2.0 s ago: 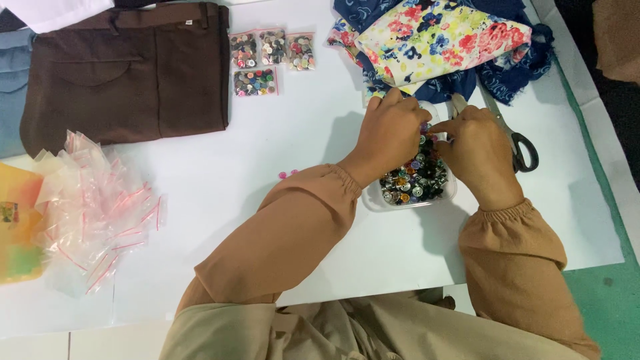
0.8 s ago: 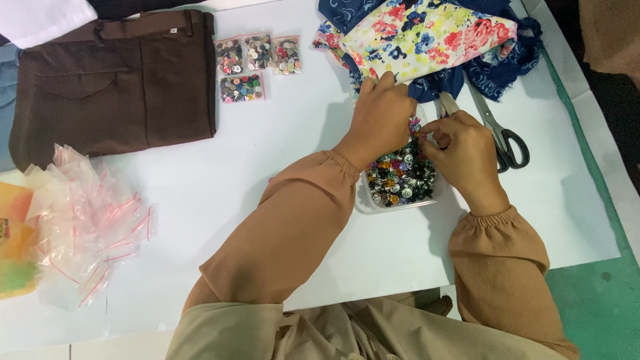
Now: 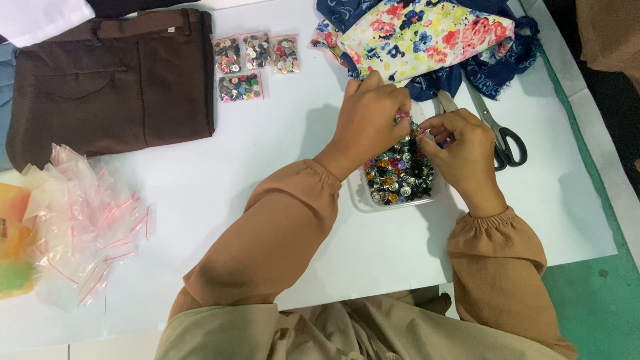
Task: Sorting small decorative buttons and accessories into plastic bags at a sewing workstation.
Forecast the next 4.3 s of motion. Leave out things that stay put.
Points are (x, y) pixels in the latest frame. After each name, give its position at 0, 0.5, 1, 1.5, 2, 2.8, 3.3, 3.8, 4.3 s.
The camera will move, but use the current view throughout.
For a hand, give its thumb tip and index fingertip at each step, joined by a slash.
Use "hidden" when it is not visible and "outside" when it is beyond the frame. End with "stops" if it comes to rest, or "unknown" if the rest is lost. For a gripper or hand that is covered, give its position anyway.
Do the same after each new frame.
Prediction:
small clear zip bag: hidden hidden hidden hidden (103, 265) (102, 264) (101, 261) (229, 188) (236, 176)
pink button: (400, 116) (281, 187) (274, 202) stops
pink button: (421, 133) (317, 195) (292, 197) stops
left hand: (404, 118)/(404, 115) (277, 192)/(275, 187) (271, 204)/(271, 199) (242, 214)/(232, 200) (94, 284)/(68, 272) (72, 266)/(68, 269) (69, 260)/(61, 273) (228, 204)/(213, 183) (235, 175)/(225, 181)
right hand: (421, 138)/(424, 128) (317, 200)/(313, 192) (294, 204)/(287, 193) (270, 211)/(269, 206) (168, 278)/(159, 280) (123, 258)/(110, 249) (117, 263)/(121, 254) (236, 182)/(227, 161) (242, 176)/(242, 167)

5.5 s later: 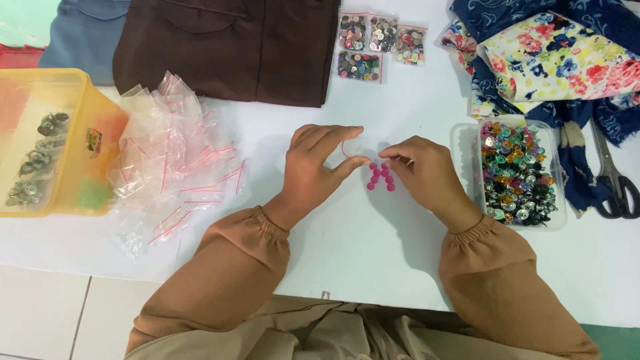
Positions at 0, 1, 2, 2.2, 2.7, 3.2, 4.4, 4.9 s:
small bunch of pink buttons: (380, 170) (380, 146) (337, 154) (337, 154) (349, 163) (343, 159) (347, 152) (342, 146)
left hand: (364, 156)/(360, 129) (372, 165)/(366, 130) (367, 156)/(352, 111) (368, 158)/(354, 113) (378, 173)/(373, 130) (376, 166)/(368, 124) (368, 156)/(356, 115) (365, 150)/(349, 106)
right hand: (392, 160)/(383, 154) (381, 150)/(378, 134) (374, 180)/(366, 177) (380, 167)/(376, 163) (372, 157)/(368, 149) (387, 184)/(382, 174) (385, 196)/(378, 179) (377, 185)/(369, 178)

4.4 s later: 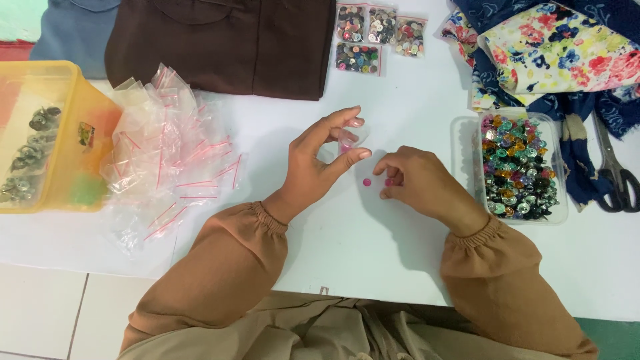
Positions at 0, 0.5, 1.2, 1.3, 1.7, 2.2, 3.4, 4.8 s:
small clear zip bag: (349, 141) (345, 137) (359, 156) (358, 156) (360, 157) (277, 191) (18, 122) hidden
small bunch of pink buttons: (346, 147) (340, 141) (357, 165) (356, 166) (356, 167) (276, 215) (21, 126) hidden
left hand: (367, 150)/(354, 109) (364, 145)/(347, 100) (375, 169)/(371, 118) (366, 158)/(370, 122) (361, 157)/(368, 148) (279, 203)/(280, 192) outside (167, 95)/(165, 55)
right hand: (384, 191)/(377, 175) (376, 180)/(368, 173) (380, 161)/(368, 150) (373, 158)/(370, 155) (368, 151)/(372, 148) (276, 176)/(274, 146) (8, 113)/(4, 110) (262, 226)/(262, 227)

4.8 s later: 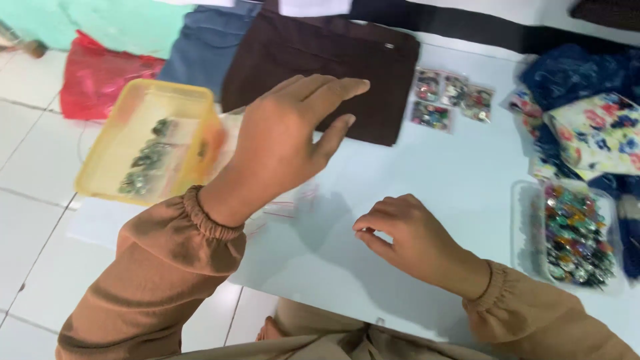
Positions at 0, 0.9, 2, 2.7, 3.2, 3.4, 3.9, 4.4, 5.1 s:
teal button: hidden hidden (516, 203) (451, 203) stops
teal button: hidden hidden hidden hidden hidden hidden hidden (558, 194) (416, 206)
left hand: (346, 113)/(363, 85) (547, 225)/(556, 212) (488, 206)/(486, 199) (432, 202)/(438, 190) (545, 195)/(548, 189) (546, 196)/(544, 190) (551, 199)/(547, 192) (552, 198)/(549, 192) (412, 207)/(414, 204)
right hand: (360, 233)/(359, 234) (604, 230)/(603, 221) (529, 216)/(540, 210) (497, 203)/(504, 195) (572, 193)/(575, 187) (568, 195)/(573, 189) (561, 198)/(569, 192) (561, 197)/(568, 191) (442, 222)/(443, 213)

